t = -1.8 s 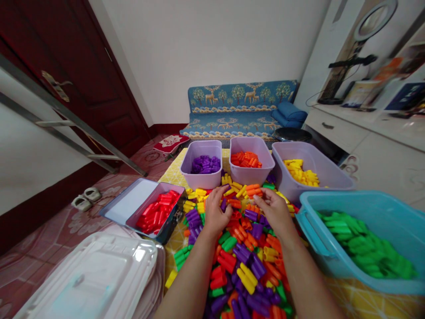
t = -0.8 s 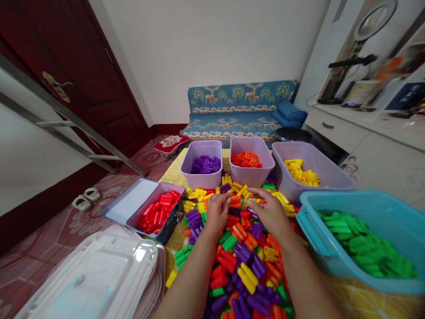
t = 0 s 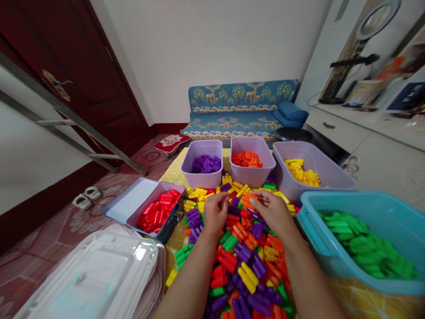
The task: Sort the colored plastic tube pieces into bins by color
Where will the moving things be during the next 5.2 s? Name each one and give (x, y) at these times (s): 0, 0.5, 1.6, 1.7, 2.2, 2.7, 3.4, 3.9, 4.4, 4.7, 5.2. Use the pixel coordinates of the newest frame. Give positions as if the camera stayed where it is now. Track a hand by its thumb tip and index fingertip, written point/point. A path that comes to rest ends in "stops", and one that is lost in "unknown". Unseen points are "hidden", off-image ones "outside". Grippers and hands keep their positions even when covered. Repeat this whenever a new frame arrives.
orange tube pieces: (248, 201) (254, 143) hidden hidden hidden hidden hidden hidden hidden hidden hidden
left hand: (228, 198)/(230, 196) (231, 201)/(230, 197) (230, 198)/(231, 206) (231, 200)/(232, 203) (235, 213)/(238, 201) (236, 211)/(240, 195) (233, 202)/(238, 200) (229, 206)/(238, 197) (229, 200)/(237, 195) (232, 199)/(236, 198) (234, 200)/(233, 195)
right hand: (250, 201)/(248, 197) (270, 187)/(275, 172) (248, 211)/(242, 201) (250, 215)/(247, 205) (250, 218)/(242, 199) (244, 213)/(240, 196) (246, 217)/(240, 205) (238, 218)/(235, 201) (241, 217)/(234, 203) (243, 207)/(241, 198) (240, 208)/(239, 198)

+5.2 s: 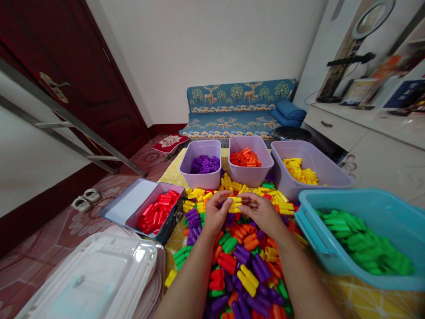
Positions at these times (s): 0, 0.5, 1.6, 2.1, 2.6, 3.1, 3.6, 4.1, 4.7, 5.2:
yellow tube pieces: (235, 205) (245, 220) (321, 179) stops
red tube piece: hidden hidden hidden (238, 205) (241, 204) (242, 207) (229, 197) (164, 194) hidden hidden
left hand: (232, 199)/(232, 195) (228, 196)/(231, 196) (220, 196)/(220, 194) (235, 210)/(234, 200) (233, 201)/(234, 199) (233, 199)/(235, 208) (227, 196)/(226, 194) (170, 188)/(176, 190) (232, 208)/(231, 194) (232, 206)/(233, 193)
right hand: (239, 207)/(237, 198) (248, 217)/(245, 214) (255, 197)/(256, 191) (245, 213)/(235, 198) (245, 200)/(244, 198) (243, 203)/(244, 200) (242, 199)/(242, 192) (249, 193)/(250, 189) (240, 207)/(237, 197) (237, 209)/(232, 202)

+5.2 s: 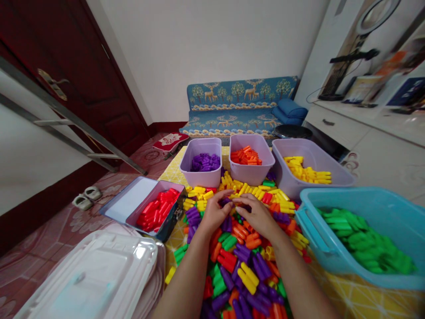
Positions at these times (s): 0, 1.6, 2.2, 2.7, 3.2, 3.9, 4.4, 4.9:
yellow tube pieces: hidden hidden hidden hidden hidden (236, 202) (234, 211) (235, 203)
left hand: (232, 205)/(234, 191) (232, 206)/(233, 193) (235, 207)/(230, 187) (237, 208)/(235, 192) (237, 213)/(239, 198) (222, 193)/(226, 204) (226, 195)/(227, 201) (235, 202)/(235, 195)
right hand: (238, 207)/(232, 200) (238, 208)/(235, 195) (243, 204)/(246, 188) unknown

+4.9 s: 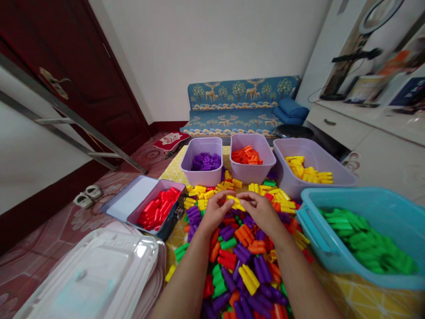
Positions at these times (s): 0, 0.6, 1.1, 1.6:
yellow tube pieces: (236, 203) (244, 205) (235, 201) (299, 158)
left hand: (236, 201)/(236, 195) (221, 192)/(221, 189) (233, 198)/(231, 194) (229, 196)/(231, 197)
right hand: (240, 203)/(237, 198) (246, 205)/(245, 201) (236, 204)/(234, 196) (281, 180)/(278, 172)

